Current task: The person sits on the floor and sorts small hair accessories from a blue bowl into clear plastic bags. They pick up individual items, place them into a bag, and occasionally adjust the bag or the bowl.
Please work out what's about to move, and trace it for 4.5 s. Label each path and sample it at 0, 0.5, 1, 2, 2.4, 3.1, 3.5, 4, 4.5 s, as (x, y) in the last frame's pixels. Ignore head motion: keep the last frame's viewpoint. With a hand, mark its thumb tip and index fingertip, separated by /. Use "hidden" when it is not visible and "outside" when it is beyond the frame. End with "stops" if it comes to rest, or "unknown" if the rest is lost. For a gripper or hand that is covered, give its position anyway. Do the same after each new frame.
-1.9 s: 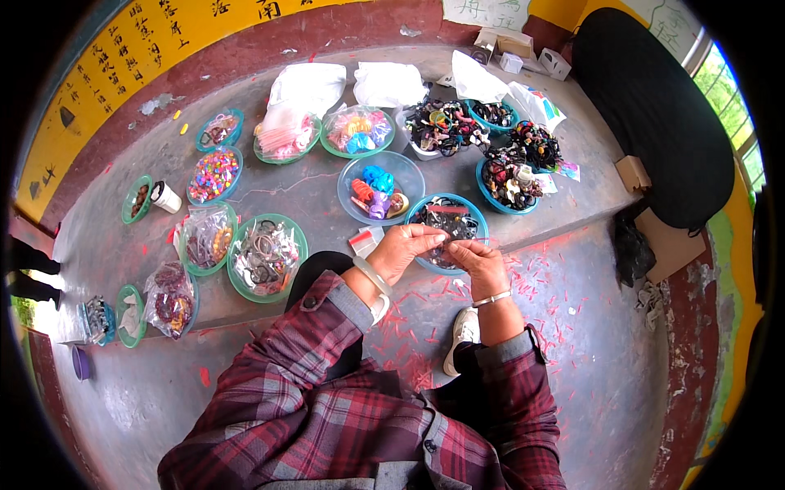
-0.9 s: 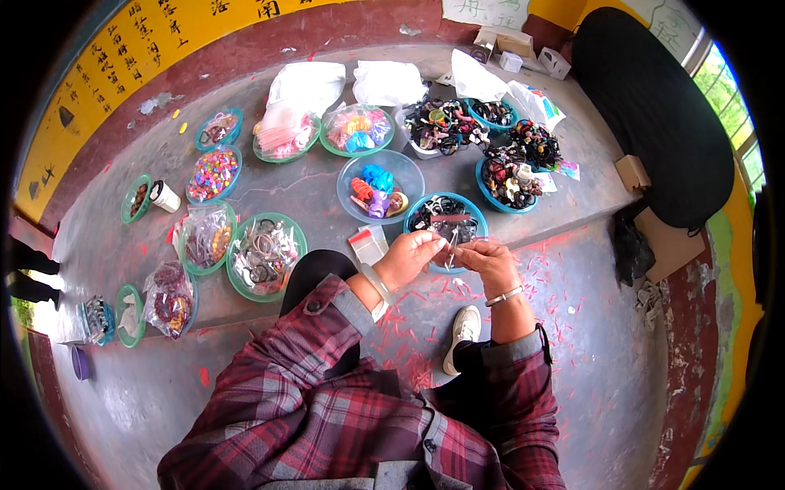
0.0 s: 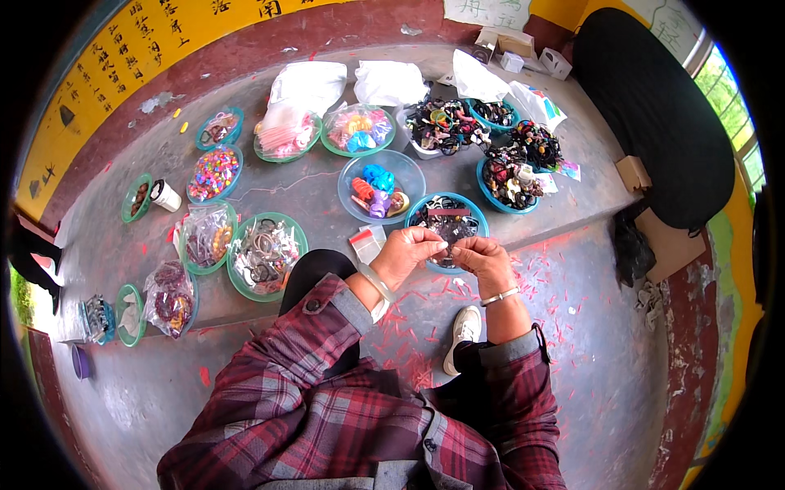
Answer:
left hand: (443, 244)/(445, 245) (444, 245)/(443, 247) (442, 243)/(442, 238) (451, 265)/(441, 253) (444, 239)/(437, 226) (437, 236)/(439, 236) (439, 234)/(444, 236) (431, 229)/(440, 230) (463, 243)/(459, 196)
right hand: (458, 250)/(457, 249) (455, 252)/(455, 250) (458, 248)/(457, 248) (452, 241)/(447, 238) (469, 237)/(461, 237) (455, 246)/(452, 245) (451, 251)/(450, 250) (449, 254)/(447, 249) (447, 258)/(445, 252)

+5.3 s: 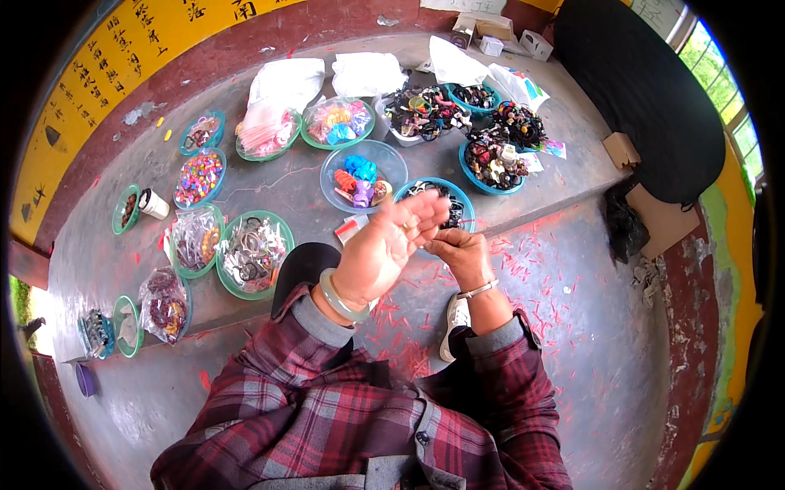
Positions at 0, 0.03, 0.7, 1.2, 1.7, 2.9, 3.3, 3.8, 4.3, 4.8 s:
small clear plastic bag with red strip: (423, 218) (423, 217) (422, 211) (418, 222) (411, 224) (420, 233) (419, 235) (418, 236) (413, 237) (419, 235)
left hand: (383, 199)/(433, 196) (399, 212)/(436, 205) (406, 239)/(419, 239) (400, 214)/(412, 219) (406, 218)/(417, 216) (416, 234)/(419, 233) (414, 232)/(418, 233) (416, 237)/(419, 234) (408, 235)/(415, 238) (411, 233)/(415, 233)
right hand: (430, 242)/(428, 238) (430, 242)/(428, 238) (431, 238)/(432, 226) (422, 239)/(424, 234) (422, 241)/(425, 238) (429, 242)/(428, 235) (422, 248)/(422, 237) (422, 255)/(426, 252) (418, 254)/(424, 259) (419, 248)/(425, 253)

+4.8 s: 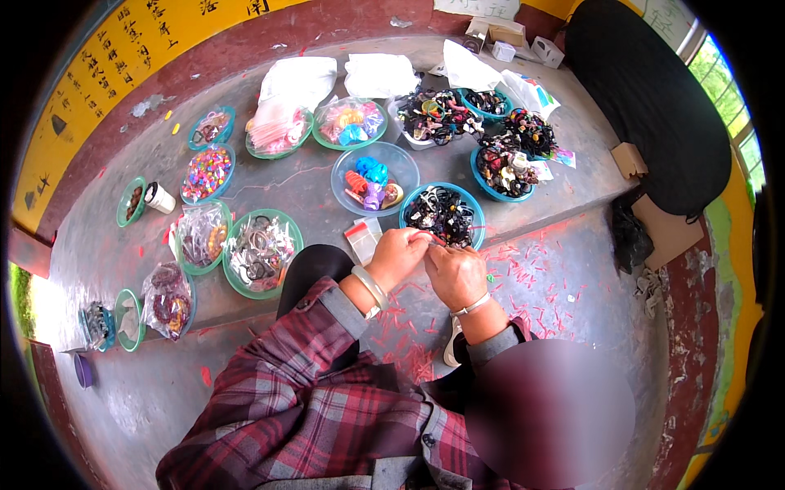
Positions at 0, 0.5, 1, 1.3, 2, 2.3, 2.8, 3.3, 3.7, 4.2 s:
small clear plastic bag with red strip: (432, 241) (419, 198) (415, 190) (415, 190) (425, 183) (417, 182) (439, 222) stops
black hair tie with bead: hidden hidden (456, 226) (463, 216) (470, 205) (484, 209) (468, 210) (468, 204) stops
left hand: (423, 239)/(427, 239) (421, 190)/(428, 191) (413, 184)/(420, 186) (413, 184)/(422, 186) (422, 177)/(434, 176) (414, 174)/(428, 176) (438, 213)/(450, 221) (435, 206)/(448, 212) stops
right hand: (432, 255)/(438, 259) (494, 210)/(491, 207) (452, 232)/(459, 229) (463, 212)/(464, 212) (476, 204)/(478, 196) (491, 205)/(486, 195) (474, 209)/(472, 192) (481, 203)/(484, 185) (476, 209)/(474, 190) (478, 196)/(472, 189)

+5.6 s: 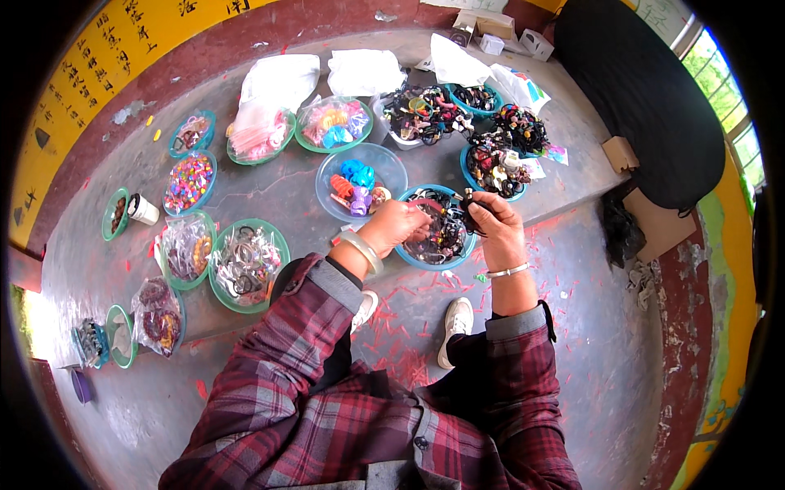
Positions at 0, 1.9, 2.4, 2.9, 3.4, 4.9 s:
small clear plastic bag with red strip: (423, 224) (443, 242) stops
black hair tie with bead: (470, 212) (453, 233) (449, 232) stops
left hand: (428, 216)/(432, 217) (447, 230)/(458, 233) (442, 219)/(456, 226) (441, 214)/(455, 221) (438, 211)/(453, 219) (446, 221)/(455, 224)
right hand: (471, 208)/(472, 197) (461, 237)/(455, 227) (460, 239)/(457, 217) (465, 233)/(460, 222) (461, 242)/(447, 222) (463, 235)/(464, 225)

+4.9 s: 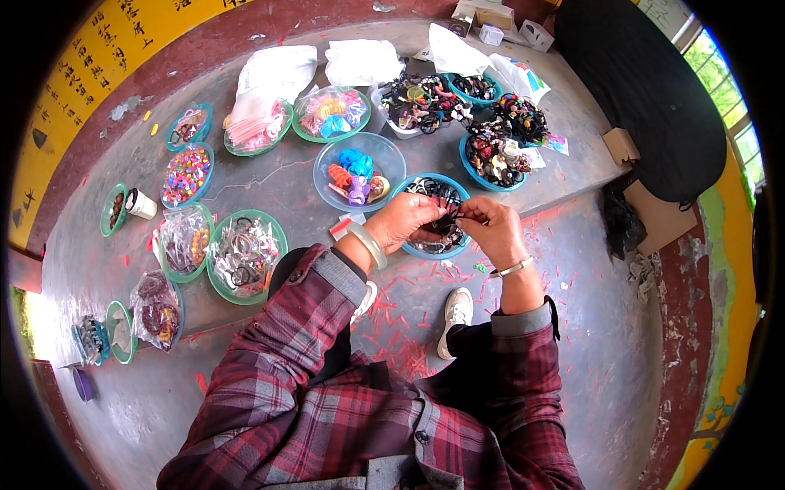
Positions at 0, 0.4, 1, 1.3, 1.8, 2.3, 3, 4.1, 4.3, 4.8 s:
right hand: (462, 223)/(463, 213) (449, 219)/(458, 193) (457, 217)/(458, 206) (457, 219)/(460, 200) (451, 243)/(448, 191) (463, 228)/(465, 179) (460, 242)/(455, 192) (474, 211)/(471, 204) (471, 220)/(465, 214) (466, 219)/(460, 211)

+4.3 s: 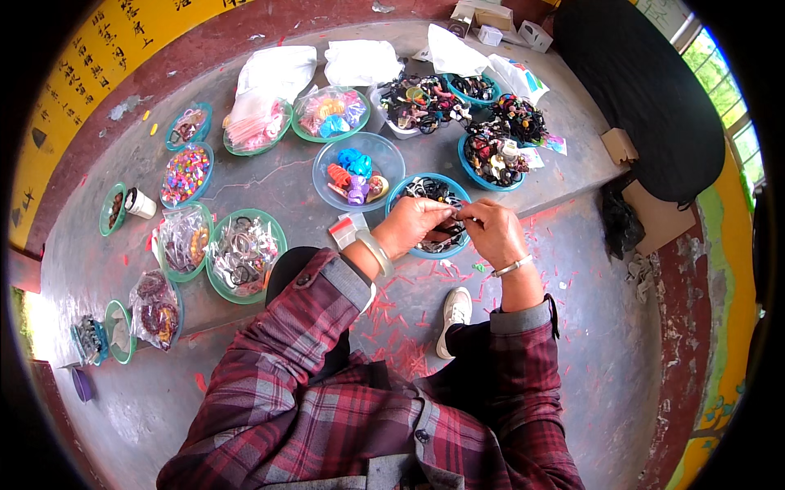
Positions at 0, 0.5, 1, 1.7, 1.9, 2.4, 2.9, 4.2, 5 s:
left hand: (448, 211)/(457, 212) (450, 214)/(460, 211) (442, 207)/(448, 205) (443, 205)/(454, 206) (446, 208)/(456, 211) (438, 196)/(450, 198) (433, 190)/(446, 192) (443, 206)/(446, 206) (451, 206)/(455, 205)
right hand: (470, 219)/(464, 213) (465, 218)/(459, 210) (464, 212)/(464, 201) (461, 219)/(461, 210) (462, 224)/(460, 216) (457, 212)/(462, 204) (460, 202)/(463, 199) (459, 205)/(460, 204) (471, 210)/(473, 208)

